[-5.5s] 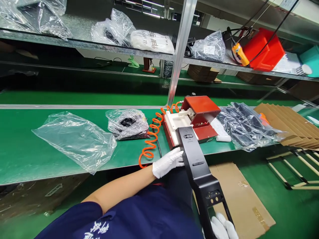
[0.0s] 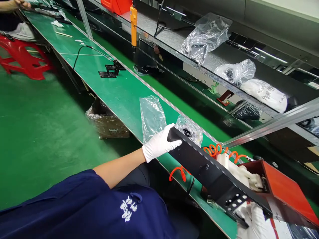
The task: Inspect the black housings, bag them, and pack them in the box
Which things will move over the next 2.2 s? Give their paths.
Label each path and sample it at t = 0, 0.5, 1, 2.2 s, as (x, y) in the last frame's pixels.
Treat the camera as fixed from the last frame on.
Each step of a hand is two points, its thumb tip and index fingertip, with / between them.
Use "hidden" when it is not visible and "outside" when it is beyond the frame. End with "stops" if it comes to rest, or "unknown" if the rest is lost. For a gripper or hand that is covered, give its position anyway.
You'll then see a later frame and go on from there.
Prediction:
long black plastic housing: (213, 176) (217, 181) (212, 154) (179, 114)
left hand: (180, 142)/(175, 124) (177, 142)/(179, 139) (191, 165)/(183, 157) (186, 140)/(178, 129)

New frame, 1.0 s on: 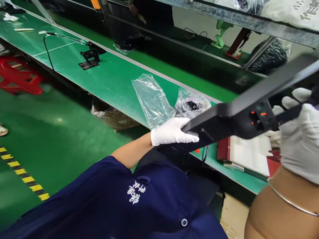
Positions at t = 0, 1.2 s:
long black plastic housing: (224, 121) (172, 82)
left hand: (200, 139)/(190, 132) (187, 113)/(176, 102)

